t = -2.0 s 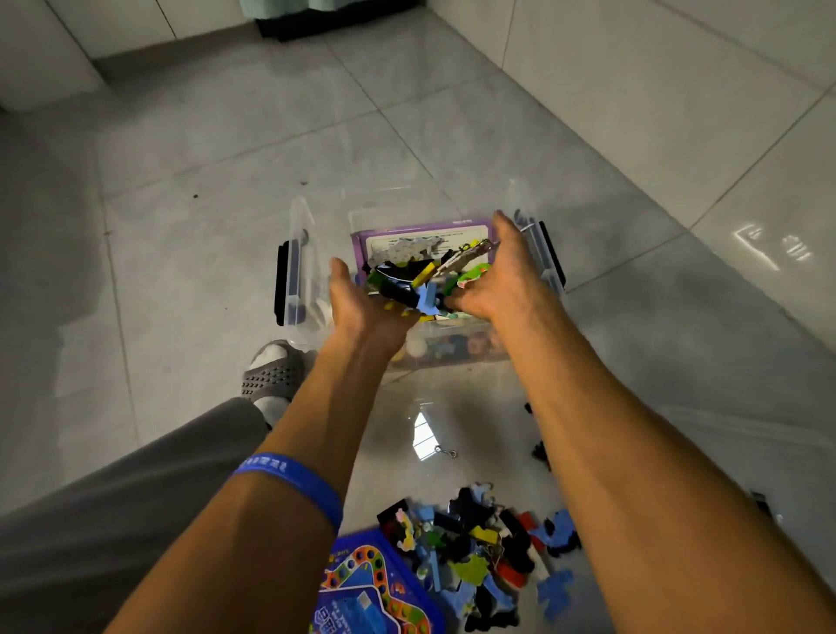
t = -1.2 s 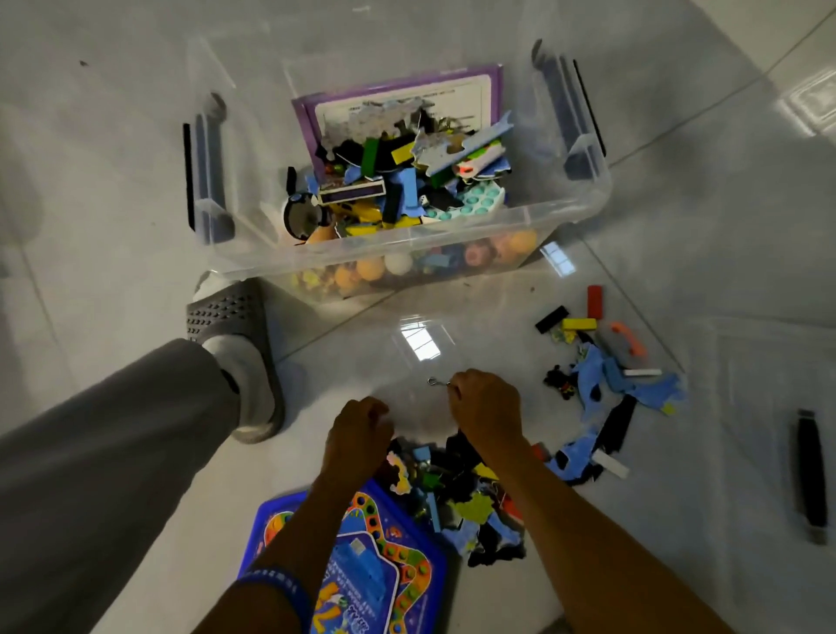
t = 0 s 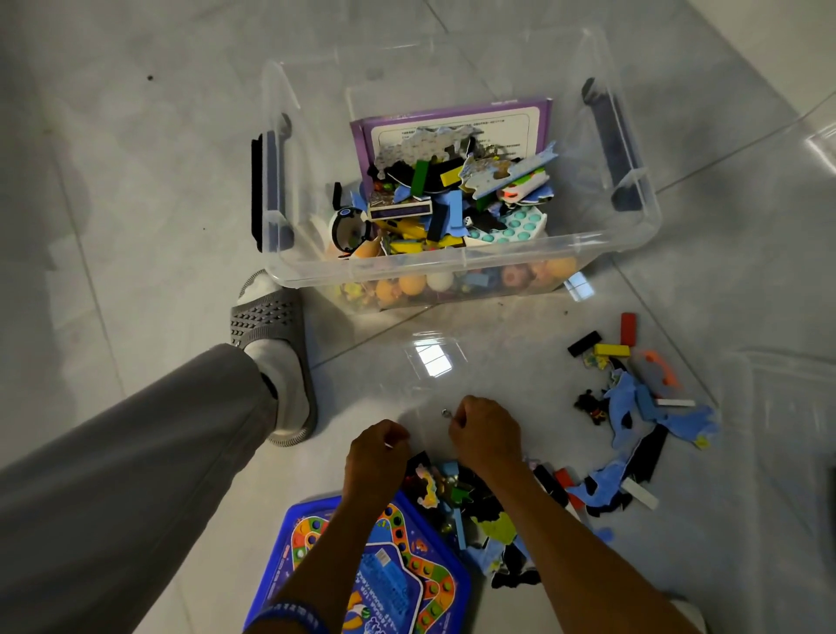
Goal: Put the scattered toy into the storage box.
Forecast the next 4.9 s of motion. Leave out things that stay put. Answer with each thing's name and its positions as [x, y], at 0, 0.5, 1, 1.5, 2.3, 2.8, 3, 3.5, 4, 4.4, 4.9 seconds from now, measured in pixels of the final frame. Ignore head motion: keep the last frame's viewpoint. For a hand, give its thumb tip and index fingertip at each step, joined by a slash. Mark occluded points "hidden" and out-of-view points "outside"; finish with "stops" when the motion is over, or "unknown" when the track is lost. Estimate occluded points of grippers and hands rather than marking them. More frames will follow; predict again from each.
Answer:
bunch of puzzle pieces and blocks: [470, 510] [470, 510] [470, 510] [470, 510] [470, 510] [470, 510] [479, 502] [472, 489] [467, 462] [476, 442] [481, 160]
small metal wire puzzle: [449, 416] [476, 419] [497, 429] [555, 437] [623, 411] [578, 242] hidden hidden hidden hidden hidden
left hand: [404, 435]/[409, 433] [408, 430]/[414, 418] [450, 457]/[457, 383] [448, 454]/[459, 382] [447, 429]/[434, 351] [429, 510]/[407, 453] [470, 543]/[446, 452] [466, 520]/[474, 453] [469, 488]/[461, 450] [452, 468]/[446, 432] [494, 121]/[408, 82]
right hand: [453, 409]/[461, 414] [475, 434]/[486, 435] [505, 438]/[507, 439] [560, 444]/[558, 443] [593, 407]/[594, 414] [534, 247]/[540, 231] [497, 487]/[523, 441] [471, 545]/[488, 468] [490, 472]/[493, 457] [523, 452]/[532, 436] [591, 57]/[576, 103]

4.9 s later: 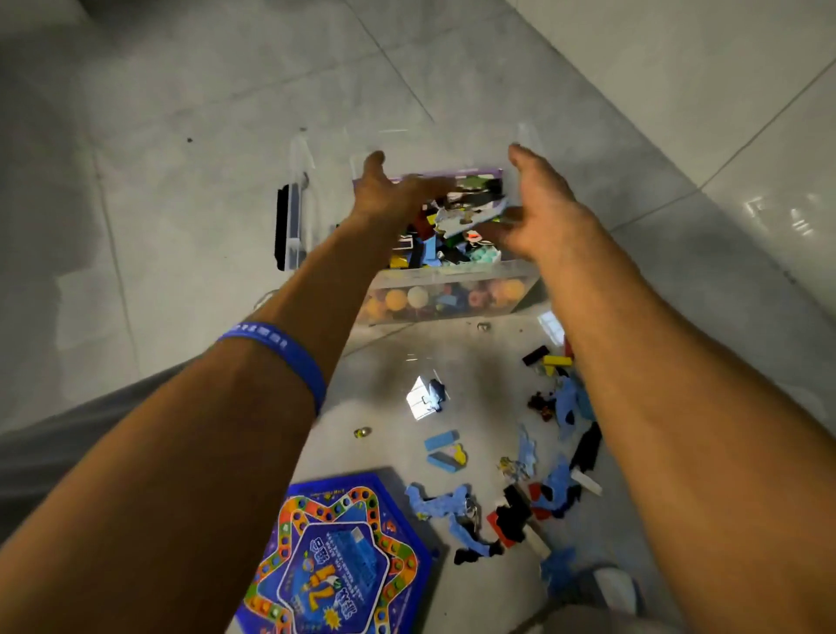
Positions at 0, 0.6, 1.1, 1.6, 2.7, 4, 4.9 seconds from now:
small silver bell: [482, 327] [482, 327] [482, 327] [482, 327] [462, 320] hidden hidden
left hand: [445, 182]/[395, 157] [358, 409]/[353, 397] [369, 430]/[376, 426] [467, 513]/[464, 490] [445, 341]/[426, 330] [454, 546]/[457, 521] [433, 454]/[432, 465]
right hand: [502, 149]/[499, 174] [489, 501]/[483, 501] [429, 563]/[430, 539] [512, 503]/[504, 507] [519, 446]/[517, 442] [568, 539]/[578, 530] [517, 463]/[518, 482]

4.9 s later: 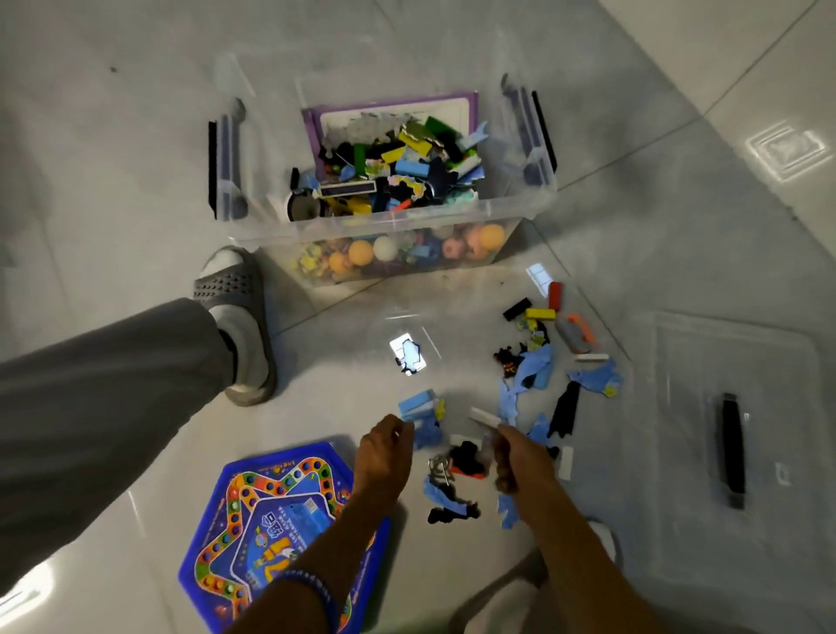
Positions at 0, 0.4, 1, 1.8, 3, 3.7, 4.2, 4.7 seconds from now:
small black puzzle piece: [409, 356] [409, 356] [409, 356] [409, 356] [409, 356] [409, 356] [412, 352] [385, 423]
bunch of blue blocks and puzzle pieces: [421, 418] [421, 418] [421, 418] [421, 432] [386, 405] [380, 178] stops
bunch of red and white blocks: [468, 455] [468, 455] [468, 455] [468, 455] [464, 402] [394, 134] stops
left hand: [405, 420]/[405, 431] [350, 297]/[367, 306] [399, 389]/[397, 377] [415, 420]/[422, 414] [409, 407]/[402, 405] [394, 340]/[393, 332] [421, 356]/[405, 339] [379, 409]/[363, 400]
right hand: [495, 426]/[496, 445] [457, 294]/[430, 297] [487, 393]/[479, 396] [499, 410]/[496, 400] [472, 382]/[452, 375] [483, 361]/[475, 366] [432, 416]/[443, 407] [462, 432]/[469, 426]

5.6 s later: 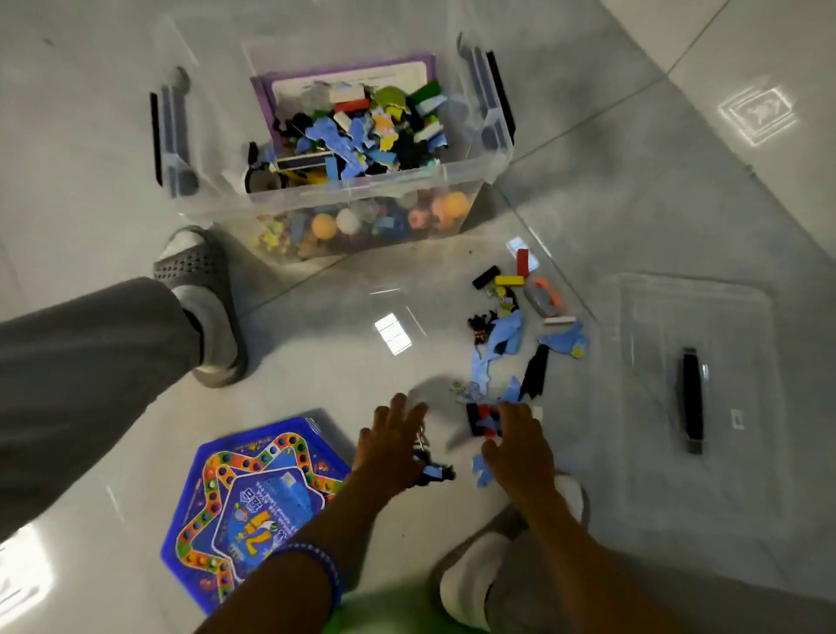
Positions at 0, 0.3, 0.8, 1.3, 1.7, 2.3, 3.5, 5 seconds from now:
orange and grey toy lock: [545, 295] [545, 295] [545, 295] [545, 295] [545, 295] hidden [597, 311] hidden
bunch of metal rings and puzzle pieces: [430, 463] [439, 463] [447, 460] [425, 434] [411, 395] hidden hidden hidden
bunch of red, black and blue pieces: [489, 417] [491, 415] [484, 414] [479, 415] [520, 367] [373, 135] hidden hidden
left hand: [427, 461]/[427, 407] [432, 473]/[439, 424] [435, 461]/[436, 425] [428, 447]/[422, 432] [417, 414]/[404, 405] [344, 128]/[307, 89] [491, 289]/[491, 279] [502, 315]/[484, 310]
right hand: [488, 445]/[493, 412] [483, 465]/[487, 410] [461, 428]/[488, 395] [466, 420]/[485, 400] [494, 368]/[511, 362] [448, 118]/[457, 114] [587, 316]/[602, 312] [496, 319]/[517, 321]

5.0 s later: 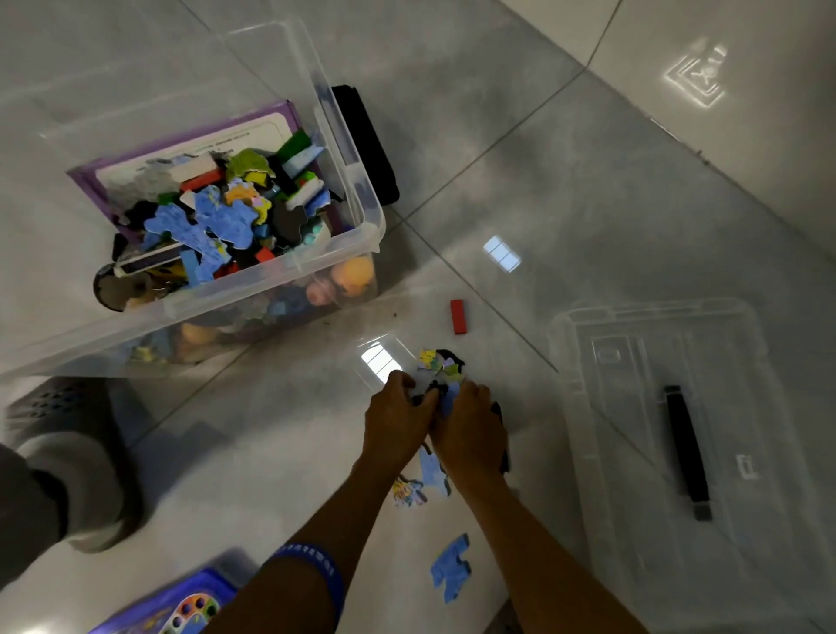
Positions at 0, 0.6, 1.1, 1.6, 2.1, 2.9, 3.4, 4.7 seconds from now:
orange and grey toy lock: hidden hidden hidden hidden [437, 430] [303, 220] stops
bunch of blue puzzle pieces: [445, 397] [468, 420] [446, 468] [444, 457] [423, 385] [248, 221] stops
small cartoon puzzle piece: [408, 492] [408, 492] [408, 492] [408, 492] [408, 492] [408, 492] [408, 492] [399, 516]
left hand: [439, 391]/[419, 385] [391, 444]/[398, 425] [444, 437]/[424, 404] [426, 442]/[407, 429] [318, 430]/[318, 415] [130, 325]/[168, 314] [435, 380]/[432, 352] [405, 510]/[412, 487]
right hand: [434, 397]/[461, 390] [451, 437]/[465, 443] [432, 507]/[443, 484] [442, 472]/[450, 472] [373, 403]/[381, 419] [457, 302]/[440, 313] [461, 329]/[463, 305] [490, 449]/[508, 417]

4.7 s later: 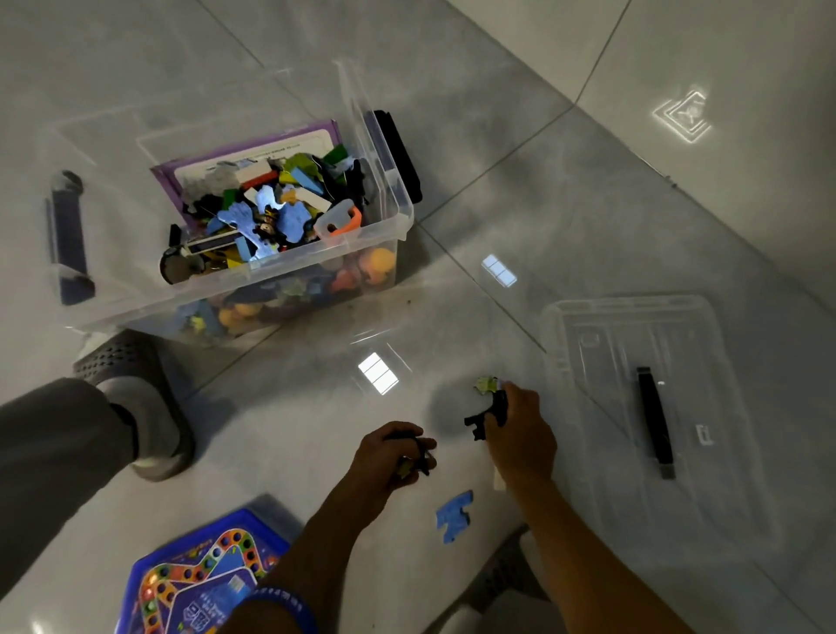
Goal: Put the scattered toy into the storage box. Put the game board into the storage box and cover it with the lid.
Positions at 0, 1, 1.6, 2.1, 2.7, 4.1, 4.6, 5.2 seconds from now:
blue hexagonal game board: [209, 595] [209, 595] [209, 595] [209, 595] [209, 595] [209, 595] [264, 582] [384, 351]
white block: [499, 480] [499, 480] [499, 480] [496, 492] [466, 471] [224, 176] stops
blue jigsaw piece: [455, 515] [455, 515] [453, 513] [454, 506] [397, 491] hidden hidden hidden
large black puzzle piece: [487, 417] [493, 419] [488, 416] [500, 461] [483, 441] hidden hidden hidden
left hand: [419, 453]/[425, 436] [416, 474]/[409, 444] [452, 525]/[439, 513] [455, 509]/[436, 486] [404, 498]/[396, 506] [175, 569]/[164, 584] [203, 542]/[179, 569] [233, 295]/[210, 255]
right hand: [490, 409]/[505, 385] [483, 426]/[509, 425] [475, 430]/[497, 425] [501, 476]/[509, 467] [464, 463]/[475, 456] [347, 553]/[347, 554] [322, 551]/[358, 528] [497, 306]/[467, 314]

